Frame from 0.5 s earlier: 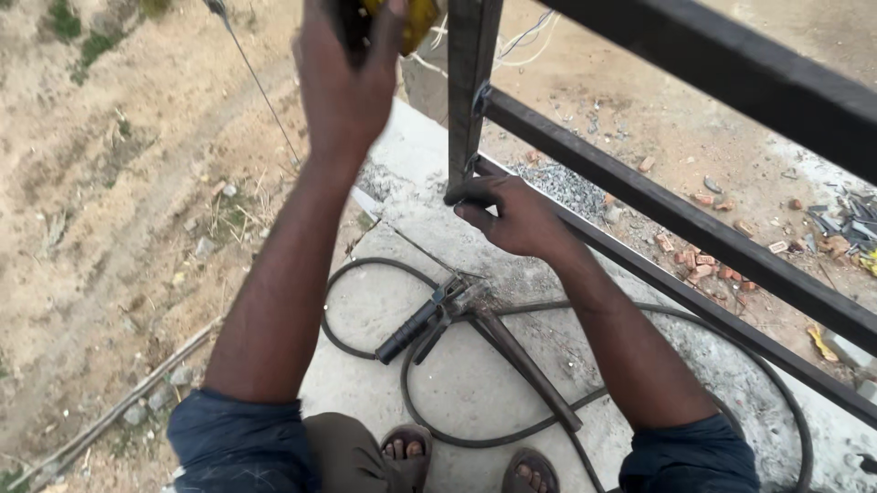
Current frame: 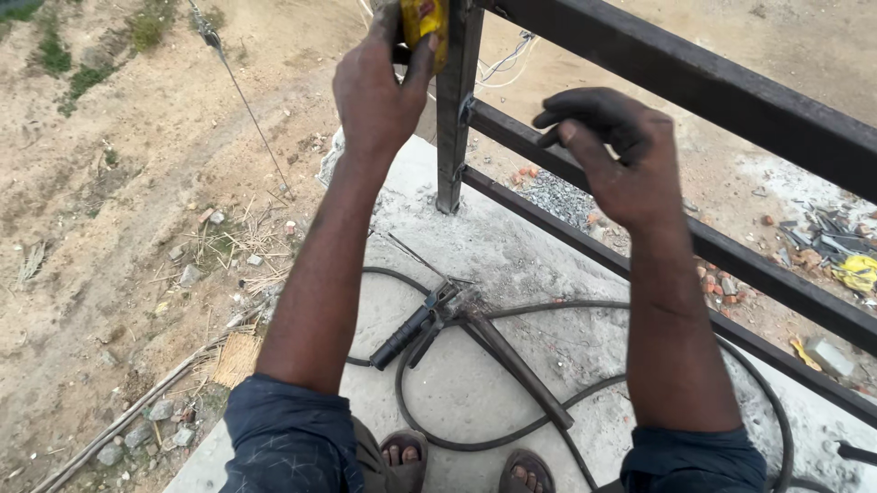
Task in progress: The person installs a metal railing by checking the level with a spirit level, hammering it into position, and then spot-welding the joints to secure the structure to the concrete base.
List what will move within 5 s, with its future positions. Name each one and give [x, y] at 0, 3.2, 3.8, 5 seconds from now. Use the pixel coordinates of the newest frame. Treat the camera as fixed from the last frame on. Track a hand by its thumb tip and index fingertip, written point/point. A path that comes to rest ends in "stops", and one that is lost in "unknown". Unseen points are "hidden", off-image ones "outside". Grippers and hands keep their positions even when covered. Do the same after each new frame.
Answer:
black and blue welding electrode holder with rod: [415, 326] [423, 311] [469, 320] [472, 348]
left hand: [432, 40]/[401, 12] [416, 338]/[413, 333] [459, 354]/[449, 334] [422, 307]/[427, 301]
right hand: [560, 126]/[548, 105] [510, 293]/[527, 243] [460, 336]/[466, 316] [464, 389]/[489, 346]

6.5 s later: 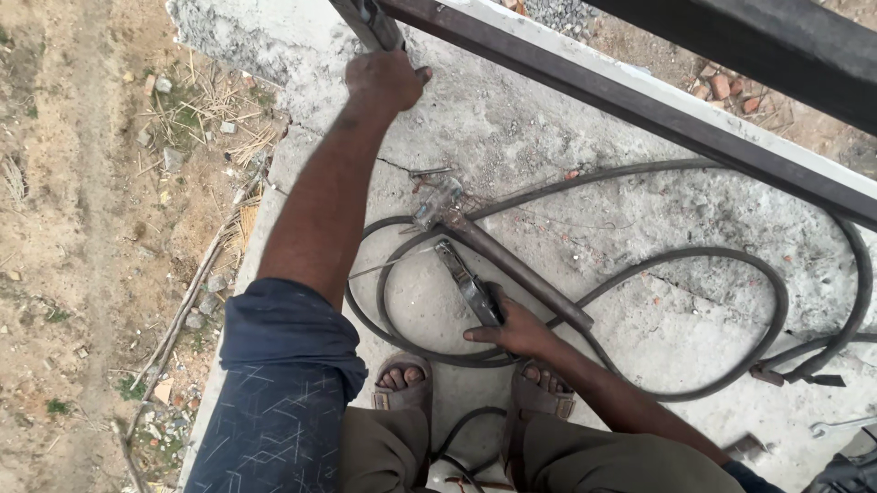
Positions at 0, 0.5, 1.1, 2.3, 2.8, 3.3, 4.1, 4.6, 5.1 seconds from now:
black and blue welding electrode holder with rod: [471, 290] [473, 296] [576, 324] [523, 218] [533, 237] [513, 224] [597, 285] [511, 292] [487, 315]
left hand: [431, 72]/[397, 79] [373, 163]/[368, 154] [378, 36]/outside [376, 13]/outside [350, 36]/outside [394, 141]/[368, 132] [318, 174]/[304, 145] outside outside
right hand: [467, 337]/[487, 283] [468, 337]/[488, 283] [582, 318]/[573, 283] [508, 210]/[535, 179] [516, 203]/[501, 196] [505, 214]/[491, 195] [535, 271]/[553, 219] [485, 252]/[511, 176] [470, 277]/[480, 220]

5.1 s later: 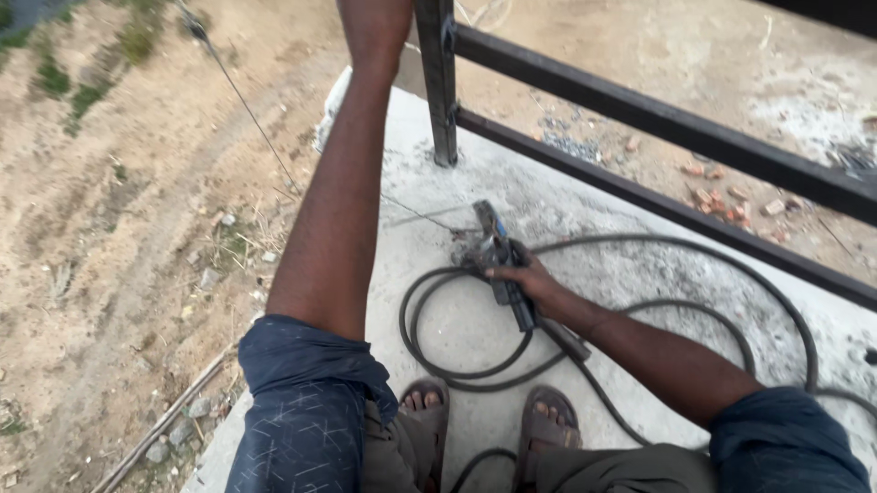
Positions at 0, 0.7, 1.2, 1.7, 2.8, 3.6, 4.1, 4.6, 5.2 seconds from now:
black and blue welding electrode holder with rod: [504, 267] [537, 268] [537, 298] [772, 413] [621, 308] stops
black welding ground cable with metal hook: hidden hidden hidden hidden hidden outside outside [876, 427] [766, 397]
left hand: outside [383, 57]/[377, 85] [456, 245]/[446, 223] [491, 308]/[482, 298] [603, 358]/[623, 336] [618, 387]/[632, 356] [611, 388]/[632, 357] [619, 389]/[635, 357] [623, 393]/[637, 358]
right hand: [490, 275]/[499, 247] [533, 253]/[530, 262] [562, 282]/[546, 284] [820, 427]/[777, 418] outside outside outside outside [794, 398]/[811, 401]

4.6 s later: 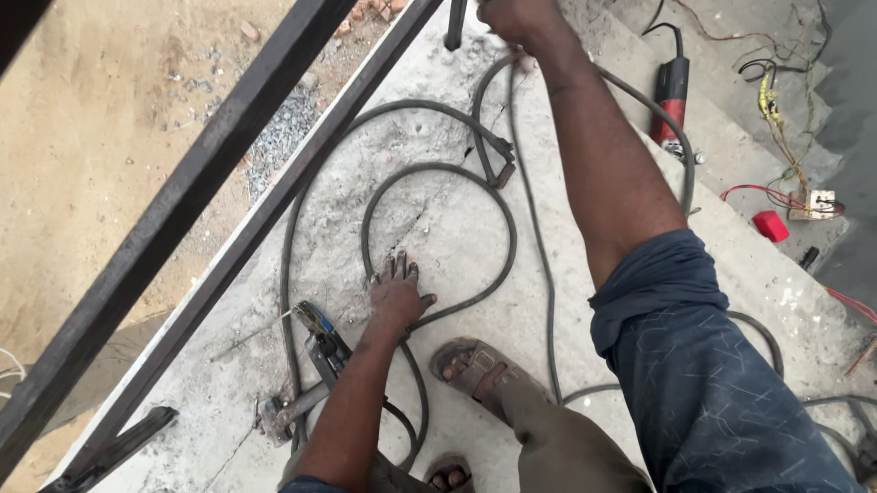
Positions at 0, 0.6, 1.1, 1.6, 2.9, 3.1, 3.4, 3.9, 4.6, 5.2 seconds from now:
black and blue welding electrode holder with rod: [329, 351] [329, 351] [329, 351] [329, 351] [329, 351] [329, 351] [329, 351] [315, 385] [206, 473] [209, 485]
black welding ground cable with metal hook: [515, 48] [478, 126] [528, 53] [493, 67] [460, 102] [455, 98] [460, 137] [449, 158] stops
left hand: [436, 296]/[413, 260] [440, 295]/[414, 259] [438, 295]/[415, 263] [439, 296]/[414, 259] [443, 283]/[417, 247] [444, 277]/[418, 241] [402, 272]/[385, 252] [234, 365]/[227, 367] outside outside
right hand: [486, 20]/[494, 18] [473, 125]/[479, 111] [521, 39]/[520, 22] [482, 55]/[483, 37] [451, 100]/[454, 79] [449, 98]/[458, 74] [428, 147]/[442, 124] [323, 344]/[338, 336] [227, 407]/[237, 382] [267, 438]/[251, 407]

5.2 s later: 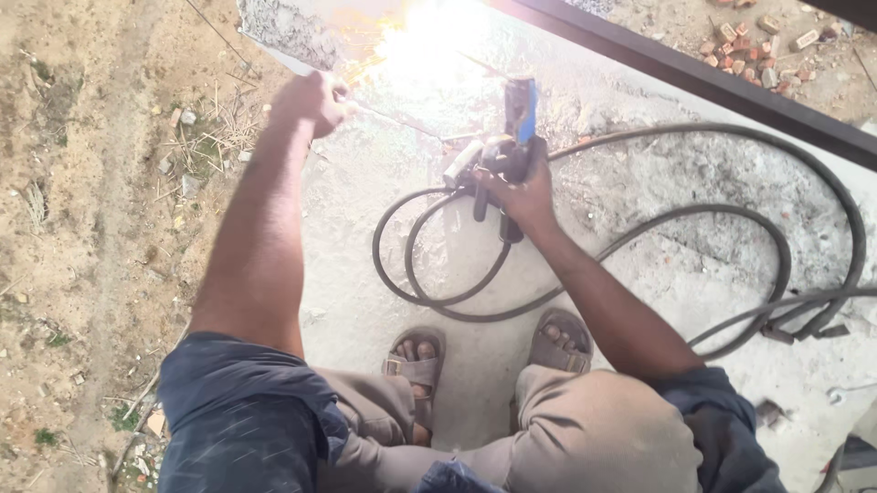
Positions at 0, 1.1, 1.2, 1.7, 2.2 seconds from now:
black and blue welding electrode holder with rod: [515, 153] [512, 100] [513, 108] [513, 143] [505, 153]
left hand: [355, 104]/[342, 90] [419, 126]/[387, 67] [401, 142]/[383, 82] [374, 162]/[360, 120] [364, 166]/[350, 125]
right hand: [478, 174]/[505, 146] [507, 144]/[522, 128] [505, 144]/[521, 127] [499, 152]/[520, 135] [488, 155]/[516, 132]

